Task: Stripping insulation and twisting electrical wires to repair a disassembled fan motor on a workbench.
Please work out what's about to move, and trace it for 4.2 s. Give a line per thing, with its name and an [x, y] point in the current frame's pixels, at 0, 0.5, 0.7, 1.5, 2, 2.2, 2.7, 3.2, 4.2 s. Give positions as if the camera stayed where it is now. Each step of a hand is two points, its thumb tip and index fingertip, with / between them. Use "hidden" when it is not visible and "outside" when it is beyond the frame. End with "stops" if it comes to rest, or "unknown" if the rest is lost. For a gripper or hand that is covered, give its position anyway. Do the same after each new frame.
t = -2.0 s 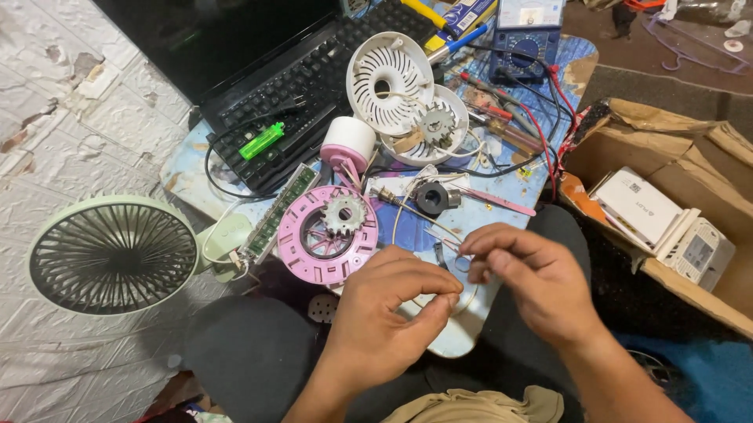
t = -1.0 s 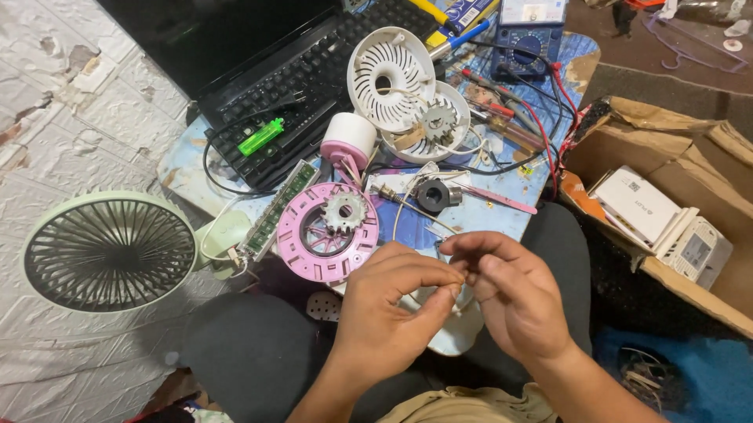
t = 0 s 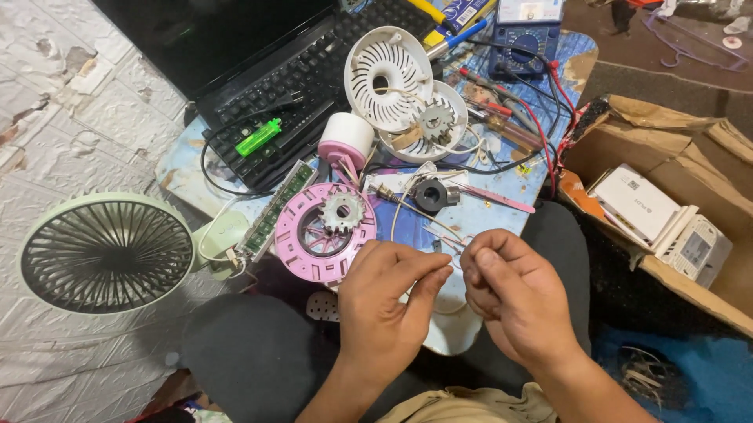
right hand: [483, 252]/[470, 261] [485, 266]/[460, 261] [468, 270]/[457, 261] [472, 261]/[463, 267] [493, 269]/[471, 269] [480, 268]/[463, 272] [467, 271]/[462, 273] [468, 265]/[463, 272] [469, 273]/[454, 280]

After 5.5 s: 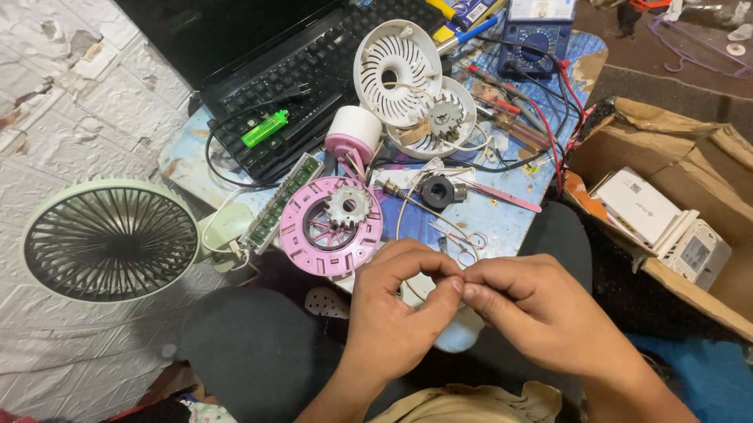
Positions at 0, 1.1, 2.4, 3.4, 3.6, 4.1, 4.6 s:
right hand: [462, 289]/[466, 309] [459, 293]/[452, 311] [465, 283]/[460, 287] [467, 280]/[461, 284] [467, 283]/[461, 284] [460, 290]/[453, 285] [471, 281]/[464, 272]

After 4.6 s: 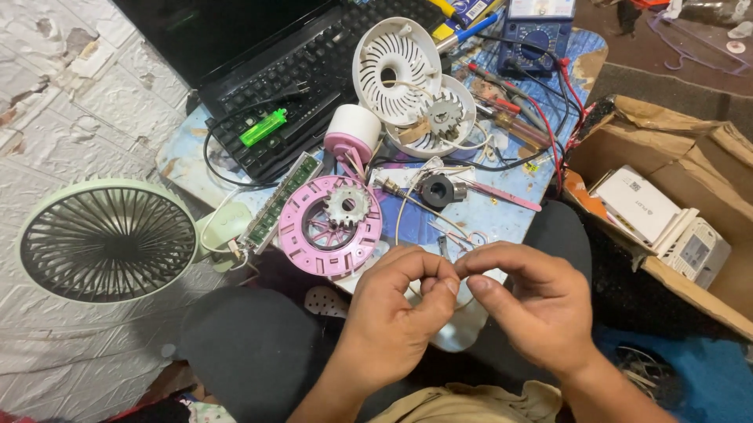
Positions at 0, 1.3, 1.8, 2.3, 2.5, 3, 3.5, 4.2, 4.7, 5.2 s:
thin copper wire: [458, 277] [457, 290] [457, 294] [472, 290] [478, 291] [469, 281] [463, 285] [439, 224] [443, 217] [451, 228]
pink-handled tweezers: [501, 194] [501, 194] [501, 194] [501, 194] [501, 194] [501, 194] [501, 194] [485, 193] [484, 192] [478, 222]
left hand: [449, 285]/[452, 293] [449, 291]/[446, 304] [446, 293]/[444, 305] [463, 295]/[467, 291] [472, 295]/[471, 293] [460, 287]/[464, 290] [449, 291]/[459, 296] [435, 230]/[440, 229] [436, 221]/[439, 220] [441, 232]/[449, 234]
right hand: [473, 281]/[467, 271] [469, 302]/[456, 286] [470, 300]/[458, 290] [491, 296]/[483, 292] [492, 296]/[484, 292] [521, 278]/[480, 277] [475, 293]/[469, 288] [494, 193]/[493, 183] [492, 191]/[493, 184] [476, 223]/[466, 211]

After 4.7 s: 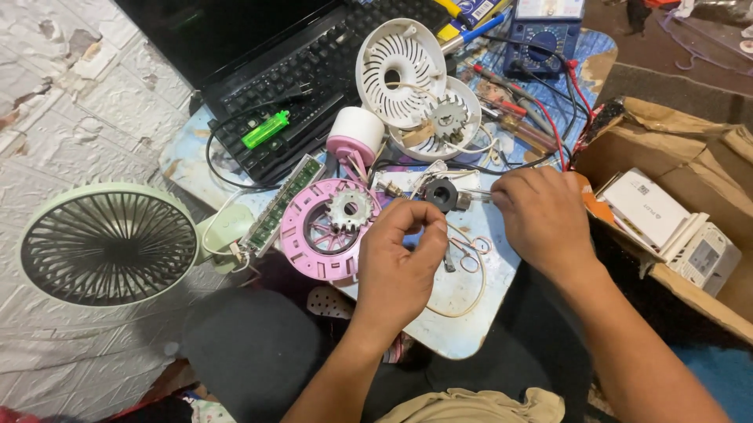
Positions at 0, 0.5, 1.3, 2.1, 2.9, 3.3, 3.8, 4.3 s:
thin copper wire: [446, 223] [453, 235] [456, 240] [457, 242] [459, 245] stops
pink-handled tweezers: [488, 196] [480, 230] [483, 235] [483, 243] [485, 247] [484, 254] [489, 261] [481, 259]
left hand: [438, 227]/[442, 226] [443, 239]/[451, 241] [447, 242]/[454, 242] [448, 243]/[456, 244] [440, 250]/[451, 255] [439, 255]/[447, 264] stops
right hand: [496, 195]/[498, 188] [479, 230]/[469, 217] [485, 227]/[469, 223] [487, 234]/[474, 234] [504, 246]/[481, 231] [503, 245]/[484, 245] [493, 252]/[486, 240] [502, 257]/[477, 242]

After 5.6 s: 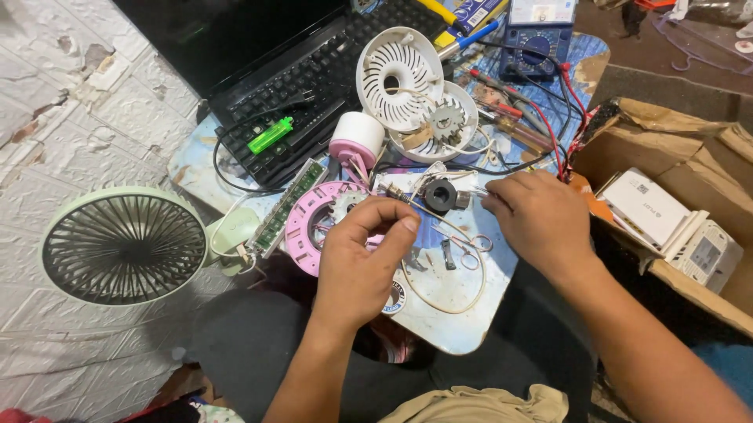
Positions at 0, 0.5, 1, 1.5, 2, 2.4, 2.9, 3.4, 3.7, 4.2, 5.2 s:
thin copper wire: [421, 220] [434, 231] [438, 231] [443, 228] [452, 226] [454, 225] [455, 227] [451, 232] [450, 232] [457, 234] [457, 239]
left hand: [411, 224]/[416, 221] [426, 224]/[430, 221] [422, 226]/[428, 225] [419, 233]/[428, 229] [448, 238]/[441, 203] [442, 230]/[444, 216] [447, 231]/[447, 219] [436, 235]/[434, 231] [427, 234]/[427, 245] [412, 217]/[442, 256] [438, 241]/[450, 253]
right hand: [489, 198]/[492, 187] [438, 253]/[427, 206] [453, 236]/[443, 226] [464, 229]/[460, 227] [470, 228]/[466, 225] [471, 229]/[465, 229] [473, 231]/[465, 235] [470, 233]/[463, 237] [469, 234]/[464, 239] [472, 231]/[469, 233] [472, 237]/[467, 240]

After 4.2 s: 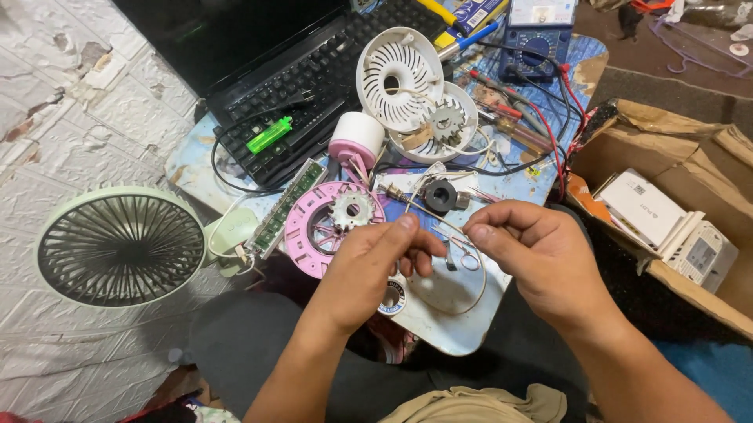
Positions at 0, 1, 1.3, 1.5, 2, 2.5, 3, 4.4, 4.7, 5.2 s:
thin copper wire: [458, 234] [458, 239] [467, 230] [470, 228] [470, 224] [456, 238] [448, 250] [424, 220] [416, 225] [399, 241]
left hand: [413, 217]/[443, 256] [439, 241]/[451, 253] [388, 225]/[405, 194] [289, 223]/[307, 187] [341, 246]/[358, 237] [447, 290]/[444, 246] [388, 253]/[412, 253] [267, 243]/[291, 241] [253, 255]/[278, 253] [231, 277]/[254, 277]
right hand: [473, 231]/[469, 233] [473, 237]/[468, 240] [481, 230]/[475, 232] [482, 229]/[476, 229] [483, 224]/[476, 223] [469, 239]/[465, 238] [488, 254]/[480, 251] [567, 196]/[562, 203] [564, 195]/[558, 204] [557, 198]/[547, 207]

